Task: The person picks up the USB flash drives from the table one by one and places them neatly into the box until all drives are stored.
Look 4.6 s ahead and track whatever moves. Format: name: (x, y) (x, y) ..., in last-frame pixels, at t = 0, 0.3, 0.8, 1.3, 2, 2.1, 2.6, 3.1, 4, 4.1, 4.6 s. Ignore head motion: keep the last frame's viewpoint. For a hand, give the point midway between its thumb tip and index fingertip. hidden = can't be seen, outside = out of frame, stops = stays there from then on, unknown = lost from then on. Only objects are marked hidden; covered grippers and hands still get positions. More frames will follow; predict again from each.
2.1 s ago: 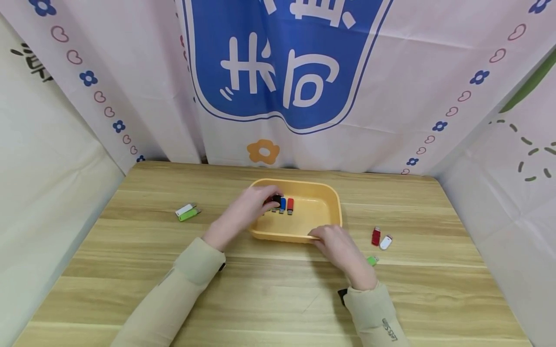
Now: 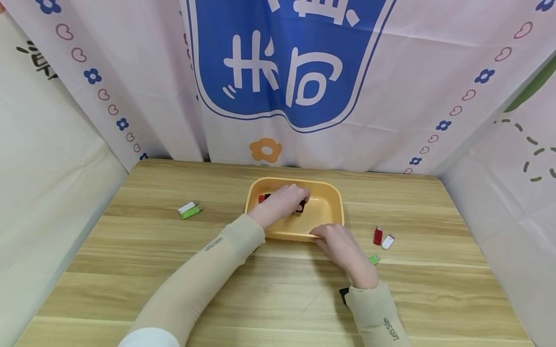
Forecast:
left hand: (297, 205) (297, 204) (295, 201) (296, 204) (290, 205) (290, 206) (290, 207) (290, 207) (287, 199) (283, 197) (263, 190)

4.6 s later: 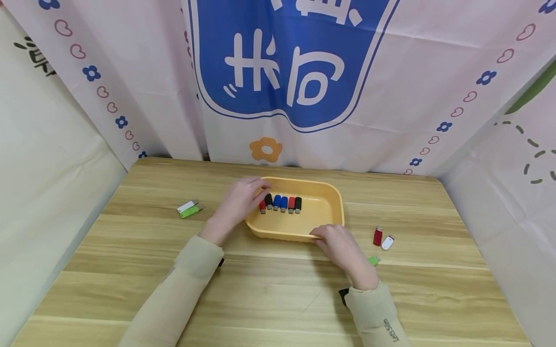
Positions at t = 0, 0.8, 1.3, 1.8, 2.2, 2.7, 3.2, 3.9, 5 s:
green USB flash drive: (190, 211) hidden hidden (194, 209) (193, 210) (197, 211) (200, 211) (202, 211) (216, 191)
left hand: (263, 190) (218, 190) (199, 198) (191, 206) (189, 209) (193, 211) (195, 211) (198, 210) (217, 191)

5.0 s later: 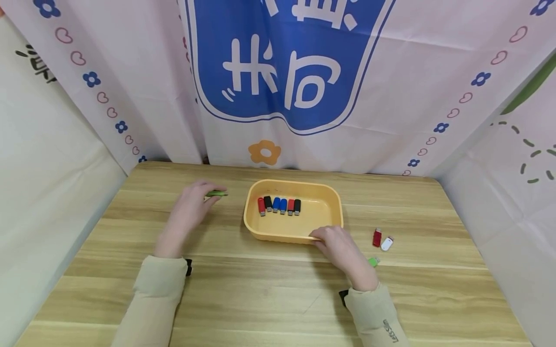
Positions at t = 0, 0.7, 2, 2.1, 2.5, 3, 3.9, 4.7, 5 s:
green USB flash drive: (215, 194) (238, 190) (287, 201) (289, 203) (297, 205) (299, 205) (302, 209) (305, 211) (307, 211)
left hand: (216, 193) (238, 191) (283, 205) (285, 206) (291, 208) (294, 206) (297, 206) (301, 203) (302, 201)

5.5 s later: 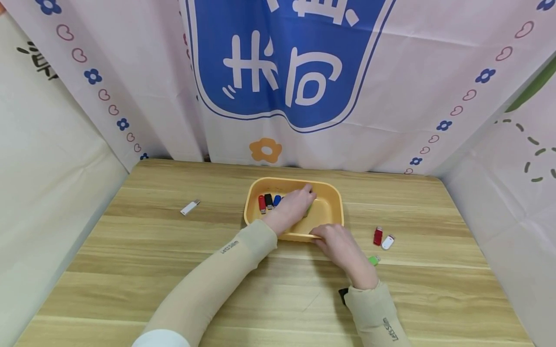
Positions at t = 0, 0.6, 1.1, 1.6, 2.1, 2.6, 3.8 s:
left hand: (302, 202) (298, 207) (295, 210) (295, 209) (294, 202) (282, 197) (234, 183)

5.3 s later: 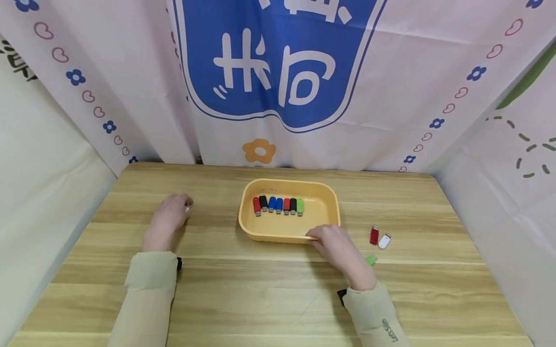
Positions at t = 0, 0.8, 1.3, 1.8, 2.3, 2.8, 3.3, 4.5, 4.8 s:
white USB flash drive: (188, 207) (187, 214) (196, 199) (201, 191) (216, 187) (240, 191) (266, 197) (303, 200) (307, 203)
left hand: (183, 207) (182, 215) (193, 198) (199, 189) (213, 187) (238, 192) (264, 197) (299, 200) (303, 203)

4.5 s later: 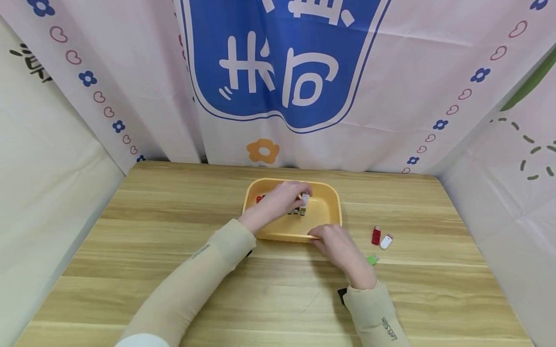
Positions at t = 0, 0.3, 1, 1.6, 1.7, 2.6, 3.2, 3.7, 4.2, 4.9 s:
left hand: (301, 200) (305, 202) (306, 202) (305, 203) (304, 204) (302, 204) (300, 200) (274, 200) (241, 195) (241, 198)

